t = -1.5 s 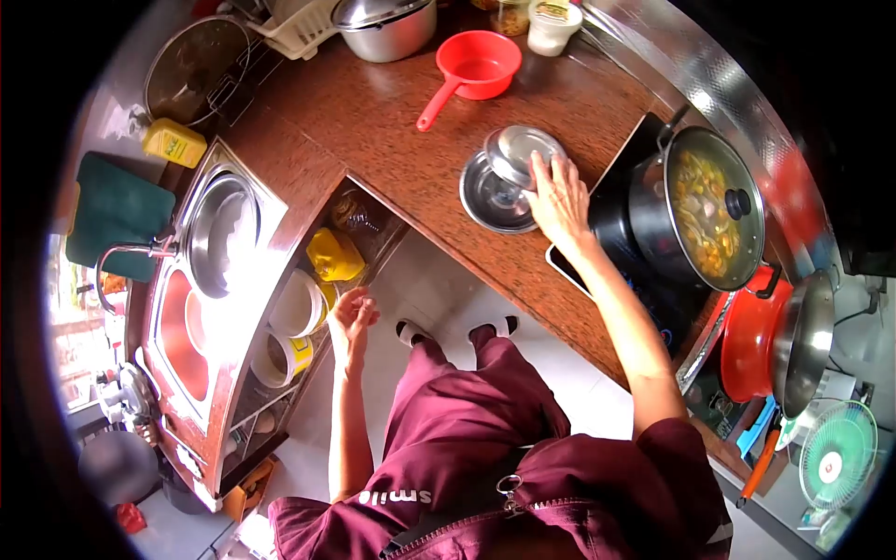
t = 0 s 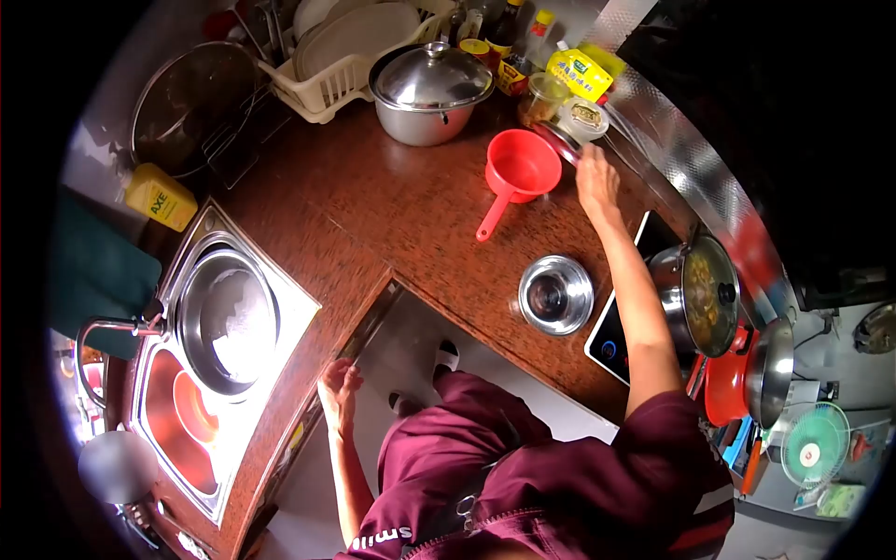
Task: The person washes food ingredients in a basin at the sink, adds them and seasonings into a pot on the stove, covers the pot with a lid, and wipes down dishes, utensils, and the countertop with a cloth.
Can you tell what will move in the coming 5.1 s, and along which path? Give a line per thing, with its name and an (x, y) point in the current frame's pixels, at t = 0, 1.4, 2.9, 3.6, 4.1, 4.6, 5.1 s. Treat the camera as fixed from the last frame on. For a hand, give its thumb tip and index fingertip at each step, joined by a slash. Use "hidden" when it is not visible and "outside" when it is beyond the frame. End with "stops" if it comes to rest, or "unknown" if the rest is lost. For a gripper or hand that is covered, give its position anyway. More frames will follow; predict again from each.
steel bowl: (554, 294) (542, 286) (242, 365) (162, 433) (172, 483) (171, 505) (166, 535)
left hand: (353, 367)/(353, 362) (457, 245)/(440, 229) (391, 542)/(392, 541) outside outside outside unknown
right hand: (584, 156)/(587, 153) (545, 326)/(542, 320) (232, 376)/(236, 374) (156, 446)/(162, 448) (162, 495)/(165, 496) (165, 519)/(167, 517) (164, 546)/(163, 540)

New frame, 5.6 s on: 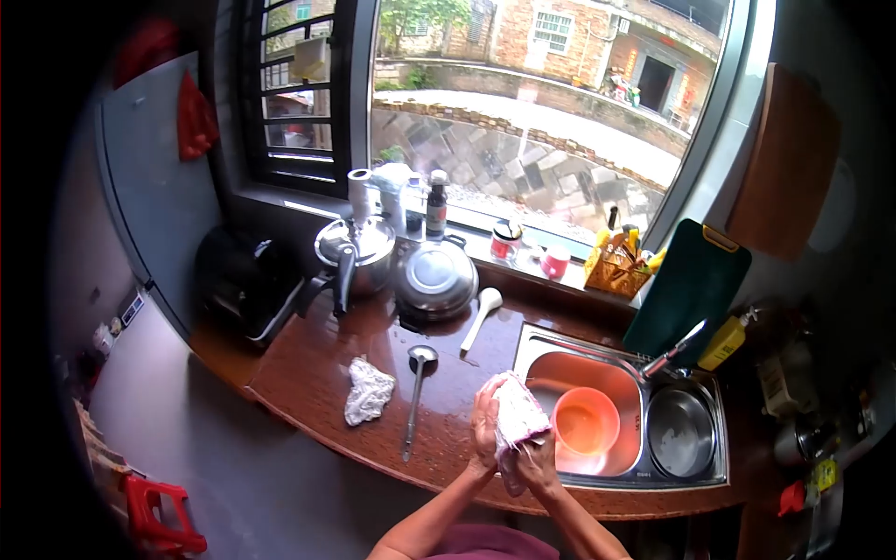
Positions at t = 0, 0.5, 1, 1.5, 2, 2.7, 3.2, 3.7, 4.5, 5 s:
steel bowl: (526, 437) (510, 433) (615, 496) outside outside outside hidden hidden hidden hidden
white cloth with pink edging: (517, 417) (476, 462) (556, 519) outside outside outside outside outside (672, 549) (588, 437)
left hand: (503, 408)/(504, 384) (506, 445)/(505, 422) (591, 512)/(588, 493) outside outside outside outside outside (638, 556)/(638, 550) (417, 479)/(407, 469)
right hand: (510, 431)/(506, 424) (516, 452)/(515, 452) (604, 535)/(609, 525) outside outside outside (729, 531)/(737, 517) (708, 530)/(719, 519) (655, 551)/(656, 549) (571, 416)/(565, 415)

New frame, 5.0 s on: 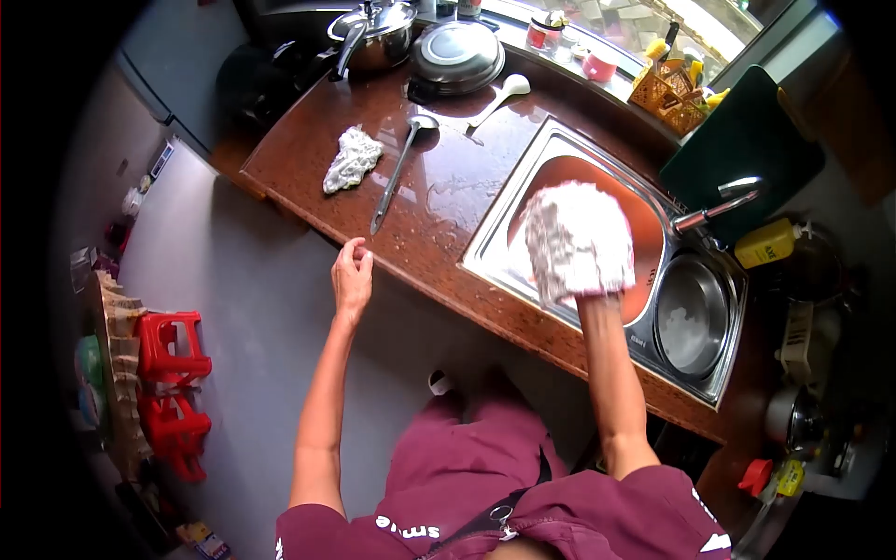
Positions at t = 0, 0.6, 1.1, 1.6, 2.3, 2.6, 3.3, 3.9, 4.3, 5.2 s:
white cloth with pink edging: (578, 242) (485, 174) (439, 141) (402, 154) (357, 191) (445, 246) (380, 219) stops
steel ladle: (402, 168) (408, 142) (355, 125) (334, 138) (276, 141) (311, 130) (287, 155) (280, 178) (276, 184) (387, 186)
crumpled grey-white rag: (351, 158) (351, 158) (351, 158) (331, 171) (285, 186) (313, 165) stops
shallow steel pot with two black handles: (456, 57) (456, 57) (456, 57) (456, 57) (456, 57) (456, 57) (456, 57) (447, 56) (464, 37) (675, 339)
left hand: (370, 253)/(364, 241) (394, 181)/(385, 179) (341, 158)/(329, 150) (310, 173)/(306, 168) (271, 183)/(269, 177) (291, 161)/(289, 155) (273, 187)/(270, 183) (271, 218)/(270, 219) (271, 226)/(271, 228) (356, 227)/(350, 201)
right hand: (560, 200)/(556, 202) (456, 177)/(462, 153) (404, 131)/(416, 109) (367, 156)/(364, 135) (324, 191)/(324, 164) (409, 240)/(420, 217) (470, 77)/(486, 79) (491, 56)/(486, 59) (522, 45)/(515, 48) (730, 412)/(718, 403)

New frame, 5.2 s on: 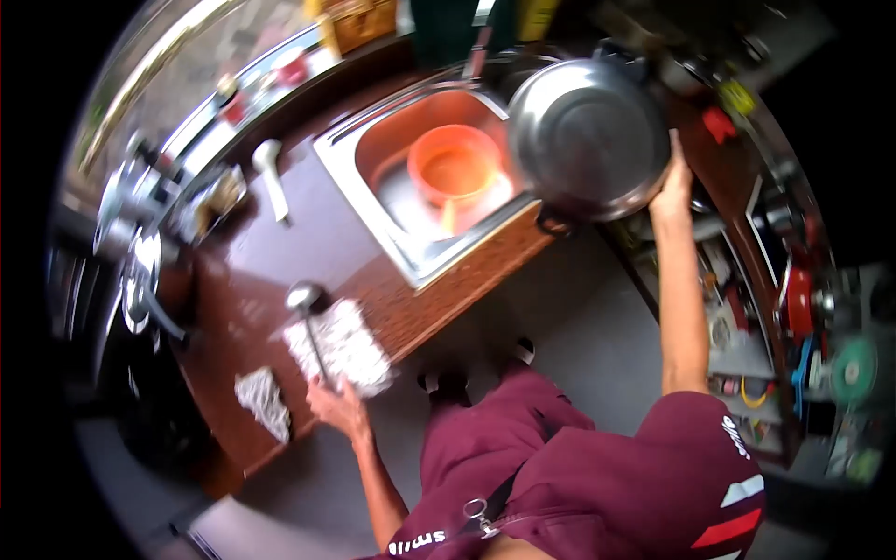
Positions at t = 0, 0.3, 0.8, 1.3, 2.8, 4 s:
shallow steel pot with two black handles: (588, 140) (665, 237) (683, 306) (676, 255) (647, 200) hidden
left hand: (341, 379)/(314, 376) (360, 361)/(323, 361) (623, 220)/(613, 185) (659, 172)/(666, 156) (654, 161)/(656, 135) (651, 157)/(652, 146)
right hand: (670, 129)/(654, 132) (708, 221)/(703, 239) (713, 305)/(703, 311) (701, 263)/(692, 267) (677, 183)/(672, 186) (663, 182)/(663, 184)

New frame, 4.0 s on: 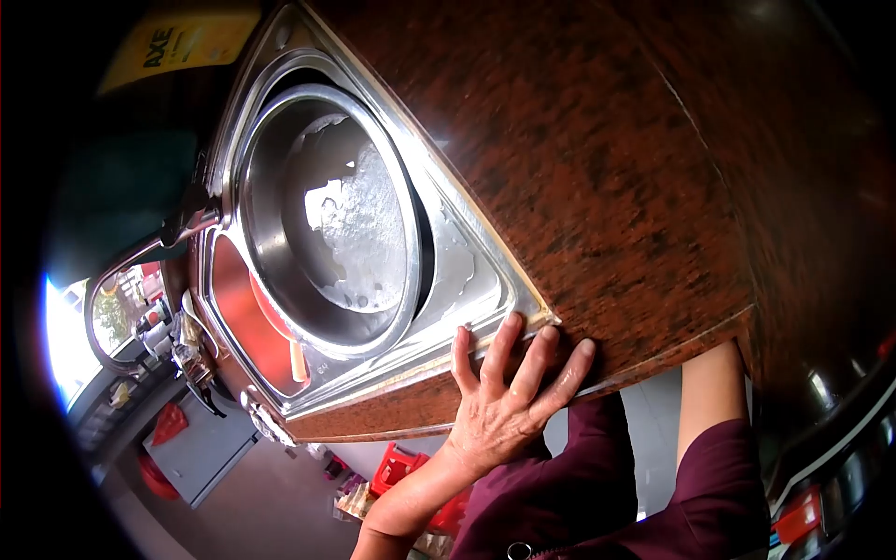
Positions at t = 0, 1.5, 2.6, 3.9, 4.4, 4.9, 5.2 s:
large orange plastic water scoop: (273, 311) (273, 311) (273, 311) (287, 283) (262, 323) (242, 361) (247, 356)
left hand: (549, 385)/(581, 350) (543, 439)/(540, 439) outside outside (243, 407)/(255, 394) (258, 396)/(266, 393) (265, 385)/(274, 382)
right hand: (732, 264)/(736, 259) (596, 441)/(598, 430) (485, 488)/(484, 481) (289, 337)/(297, 326) (260, 363)/(265, 359) (262, 473)/(285, 460) (773, 459)/(770, 445)

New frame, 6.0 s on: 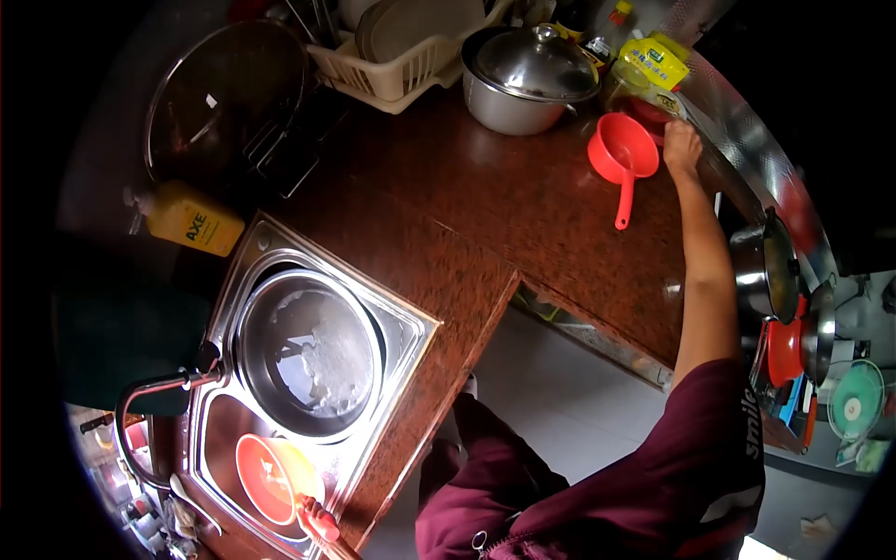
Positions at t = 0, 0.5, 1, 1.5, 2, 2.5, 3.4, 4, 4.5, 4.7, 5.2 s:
small steel plate: (645, 112) (712, 159) (643, 429) (587, 412) (588, 286) (595, 268) hidden hidden hidden hidden hidden
large orange plastic water scoop: (276, 479) (290, 530) (309, 559) (304, 495) (310, 508) (316, 506) (296, 489) outside hidden hidden hidden
small red plastic scoop: (623, 148) (623, 148) (623, 148) (623, 148) (623, 148) (623, 148) (623, 148) (414, 299) (258, 474) (244, 473) (268, 477)
left hand: (301, 502)/(308, 498) (305, 513)/(311, 510) (307, 516)/(316, 507) (307, 518)/(312, 502) (312, 523)/(317, 507) (317, 520)/(324, 505) (312, 518)/(319, 499) (317, 519)/(324, 501) outside outside outside/(266, 553)
right hand: (671, 122)/(673, 129) (746, 196)/(730, 199) (671, 430)/(670, 415) (602, 409)/(604, 396) (602, 296)/(606, 283) (598, 270)/(603, 270) (637, 213)/(648, 205) (485, 420)/(473, 401) (290, 503)/(297, 501) (272, 500)/(276, 497) (285, 491)/(291, 490)

